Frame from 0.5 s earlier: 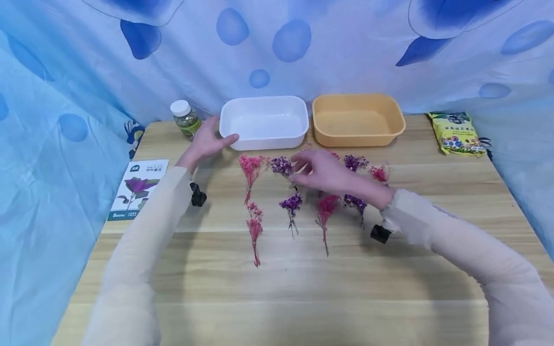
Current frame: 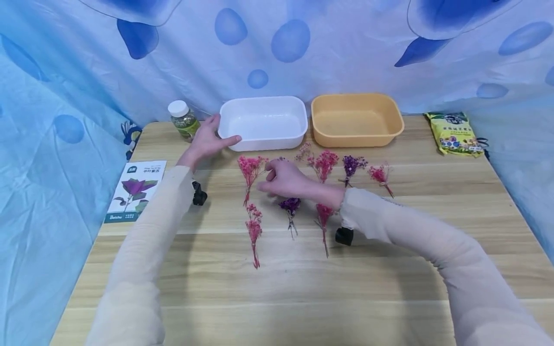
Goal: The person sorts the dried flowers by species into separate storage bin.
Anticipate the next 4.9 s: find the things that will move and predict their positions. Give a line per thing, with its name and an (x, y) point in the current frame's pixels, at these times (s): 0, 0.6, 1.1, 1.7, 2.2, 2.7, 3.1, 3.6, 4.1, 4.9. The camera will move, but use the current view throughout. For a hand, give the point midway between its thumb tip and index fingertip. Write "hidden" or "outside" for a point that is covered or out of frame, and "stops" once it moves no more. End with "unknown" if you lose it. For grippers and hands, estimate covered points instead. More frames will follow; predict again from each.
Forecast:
pink dried flower sprig: (249, 173) (249, 173) (243, 170) (245, 169) (244, 169) (254, 162) (261, 143) (266, 123) (260, 117) (255, 119)
right hand: (255, 178) (240, 174) (240, 175) (244, 178) (244, 173) (253, 163) (263, 145) (268, 125) (266, 118) (260, 119)

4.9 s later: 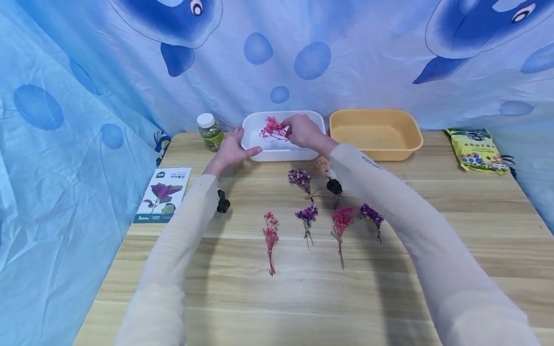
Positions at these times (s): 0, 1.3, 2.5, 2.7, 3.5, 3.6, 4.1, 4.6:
pink dried flower sprig: (276, 130) (282, 141) stops
pink dried flower sprig: (325, 166) (325, 166) (342, 178) (343, 177) (346, 174) (347, 174) (343, 169) (339, 156)
right hand: (281, 130) (314, 132) (337, 179) (338, 180) (340, 172) (339, 172) (335, 165) (332, 153)

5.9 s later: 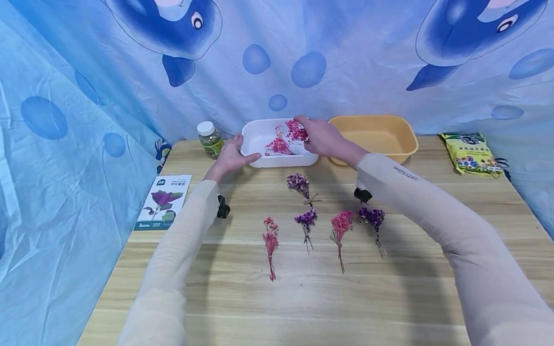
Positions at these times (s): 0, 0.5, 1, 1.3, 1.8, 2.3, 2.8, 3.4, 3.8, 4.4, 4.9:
pink dried flower sprig: (298, 132) (287, 130) (282, 134) (280, 137) (281, 141) stops
right hand: (296, 129) (289, 126) (285, 129) (282, 132) (282, 136) (284, 137) (286, 138) (326, 141) (370, 159) (408, 186) (399, 192)

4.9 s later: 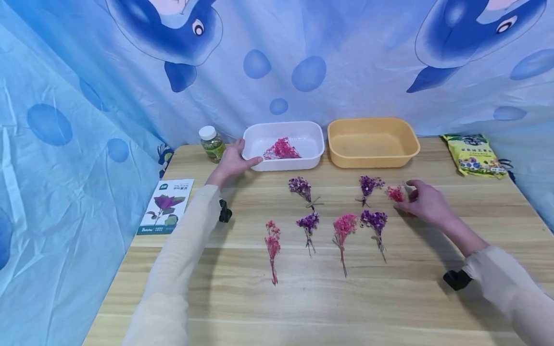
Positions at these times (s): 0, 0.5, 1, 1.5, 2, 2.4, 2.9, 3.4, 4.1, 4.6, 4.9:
small pink dried flower sprig: (396, 195) (399, 195) (402, 193) (402, 180) (388, 169) (373, 163) (353, 152) (330, 143) (305, 134) (300, 134) (296, 152)
right hand: (401, 194) (398, 194) (403, 192) (400, 180) (386, 168) (373, 161) (355, 150) (329, 139) (305, 132) stops

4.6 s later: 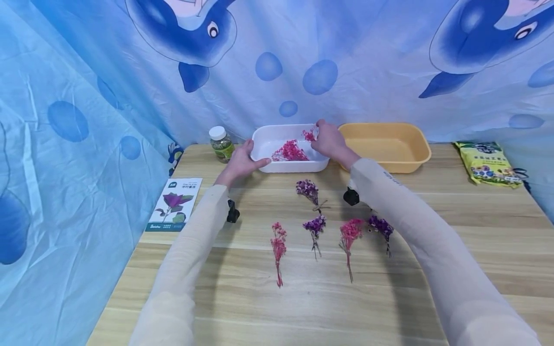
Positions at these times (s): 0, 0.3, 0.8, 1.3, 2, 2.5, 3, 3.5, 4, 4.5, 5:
small pink dried flower sprig: (310, 136) (305, 154) (305, 154) (305, 154) (305, 154) (305, 154) (305, 154) (305, 154) (305, 154) (305, 154) hidden
slender pink dried flower sprig: (279, 248) (279, 248) (279, 248) (279, 248) (275, 247) (275, 247) (274, 246) (276, 241) (286, 225) (298, 199) (304, 170)
right hand: (311, 133) (314, 131) (296, 179) (280, 242) (266, 249) (267, 249) (268, 249) (270, 244) (276, 226) (289, 198) (297, 170)

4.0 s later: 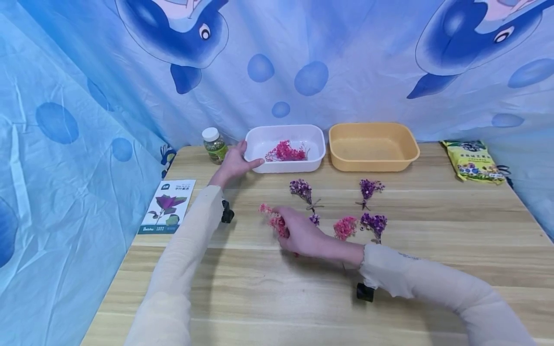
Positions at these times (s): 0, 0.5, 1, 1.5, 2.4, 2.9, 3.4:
slender pink dried flower sprig: (280, 225) (291, 199) (297, 170) (297, 152) (287, 129) (281, 129) (283, 147)
right hand: (270, 225) (282, 198) (290, 169) (293, 151) (289, 131) (283, 132) (288, 129)

